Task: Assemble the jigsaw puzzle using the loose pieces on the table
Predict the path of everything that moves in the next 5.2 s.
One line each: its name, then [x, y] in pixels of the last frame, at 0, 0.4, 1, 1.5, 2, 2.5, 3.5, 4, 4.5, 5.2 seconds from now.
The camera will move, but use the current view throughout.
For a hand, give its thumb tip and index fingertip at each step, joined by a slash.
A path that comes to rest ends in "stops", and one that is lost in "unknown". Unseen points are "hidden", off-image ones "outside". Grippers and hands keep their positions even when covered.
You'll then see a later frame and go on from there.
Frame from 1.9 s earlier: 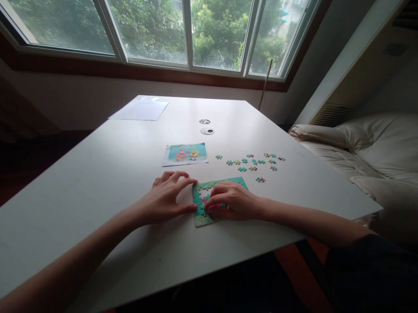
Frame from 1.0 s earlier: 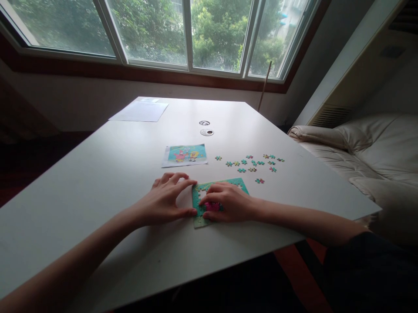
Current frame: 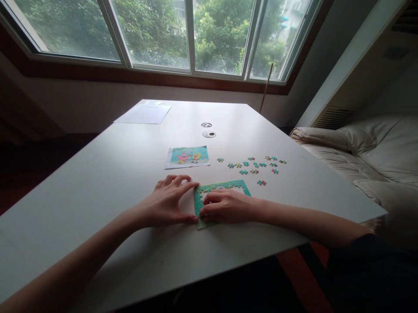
left hand: [196, 219]/[199, 186] [196, 219]/[199, 186] [196, 218]/[199, 185] [195, 215]/[199, 184] [195, 216]/[198, 184] [195, 215]/[198, 184] [196, 204]/[197, 186] stops
right hand: [204, 220]/[203, 218] [204, 220]/[202, 216] [210, 215]/[209, 216] [238, 155]/[236, 154] [239, 156]/[236, 156] [249, 152]/[245, 154] [286, 154]/[284, 154] [284, 161]/[283, 161] [275, 160]/[274, 160] [268, 162]/[266, 161]

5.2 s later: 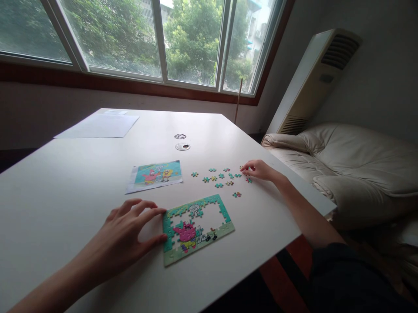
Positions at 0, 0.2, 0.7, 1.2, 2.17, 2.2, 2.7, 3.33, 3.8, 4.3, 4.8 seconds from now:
teal and pink jigsaw piece: [238, 176] [238, 175] [227, 178] [183, 219] [179, 236] [178, 236] [178, 238] [176, 238] [175, 233] stops
left hand: [164, 235]/[166, 212] [164, 235]/[165, 213] [165, 231]/[166, 210] [183, 226]/[181, 232] [165, 222]/[163, 218] [165, 224]/[163, 219] [173, 240]/[169, 224] [174, 240]/[169, 223] [175, 241]/[173, 218] [172, 229]/[169, 212] [176, 243]/[180, 228]
right hand: [242, 173]/[240, 173] [241, 177]/[240, 175] [229, 181]/[229, 179] [182, 220]/[180, 213] [179, 246]/[180, 233] [179, 247]/[180, 234] [184, 245]/[181, 237] [185, 244]/[179, 243] [215, 196]/[212, 199] [231, 228]/[216, 202] [206, 256]/[191, 226]

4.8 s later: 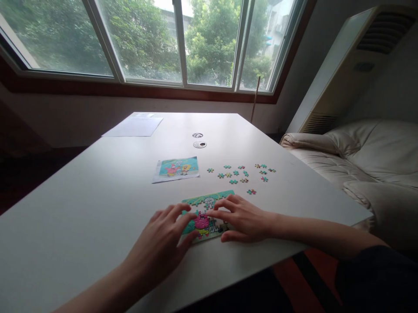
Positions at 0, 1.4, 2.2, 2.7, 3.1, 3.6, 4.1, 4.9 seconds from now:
teal jigsaw piece with pink tip: [264, 179] [264, 179] [264, 179] [232, 190] [208, 197] [203, 191] [201, 206] [203, 206]
left hand: [194, 227]/[197, 215] [194, 245]/[201, 241] [194, 244]/[202, 241] [200, 215]/[199, 223] [209, 200]/[207, 206] [204, 197]/[203, 202] [183, 213]/[183, 208] [192, 232]/[201, 222]
right hand: [220, 243]/[207, 215] [268, 177]/[267, 178] [266, 182]/[265, 179] [235, 188]/[231, 187] [208, 195]/[206, 189] [207, 196]/[207, 189] [203, 208]/[203, 202] [207, 212]/[205, 205]

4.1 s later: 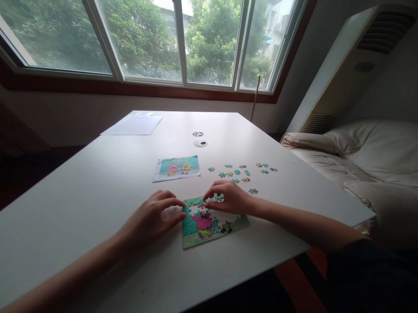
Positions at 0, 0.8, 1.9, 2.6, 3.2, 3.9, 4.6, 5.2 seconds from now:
teal jigsaw piece with pink tip: [203, 205] [205, 206] [198, 206] [192, 199] [196, 200] [198, 212] stops
left hand: [184, 213]/[185, 208] [193, 233]/[203, 222] [189, 215]/[193, 212] [192, 201]/[191, 208] [191, 206]/[191, 206] [184, 211]/[199, 210] [184, 211]/[198, 211] [176, 213]/[189, 219]
right hand: [205, 208]/[204, 202] [208, 212]/[207, 205] [202, 210]/[202, 204] [199, 206]/[201, 203] [202, 203]/[202, 203] [203, 207]/[204, 207] [206, 210]/[202, 212] [221, 216]/[217, 215]

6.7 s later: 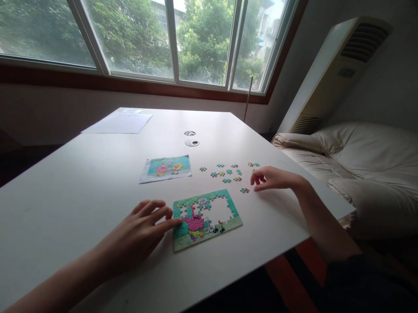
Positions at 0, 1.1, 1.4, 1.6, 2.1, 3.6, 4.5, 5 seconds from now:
right hand: [254, 189]/[253, 186] [247, 186]/[246, 184] [262, 169]/[261, 169] [269, 167]/[267, 167] [269, 169]/[268, 168] [258, 173]/[258, 174] [245, 173]/[240, 173] [244, 172]/[239, 173]

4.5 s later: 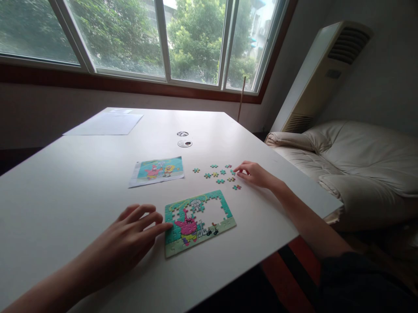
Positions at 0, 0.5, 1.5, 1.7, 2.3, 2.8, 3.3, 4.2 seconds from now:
right hand: [239, 174]/[234, 174] [238, 173]/[233, 174] [242, 164]/[239, 165] [247, 161]/[244, 162] [239, 169]/[237, 170] [223, 183]/[221, 182] [220, 181]/[219, 179] [223, 177]/[220, 177]

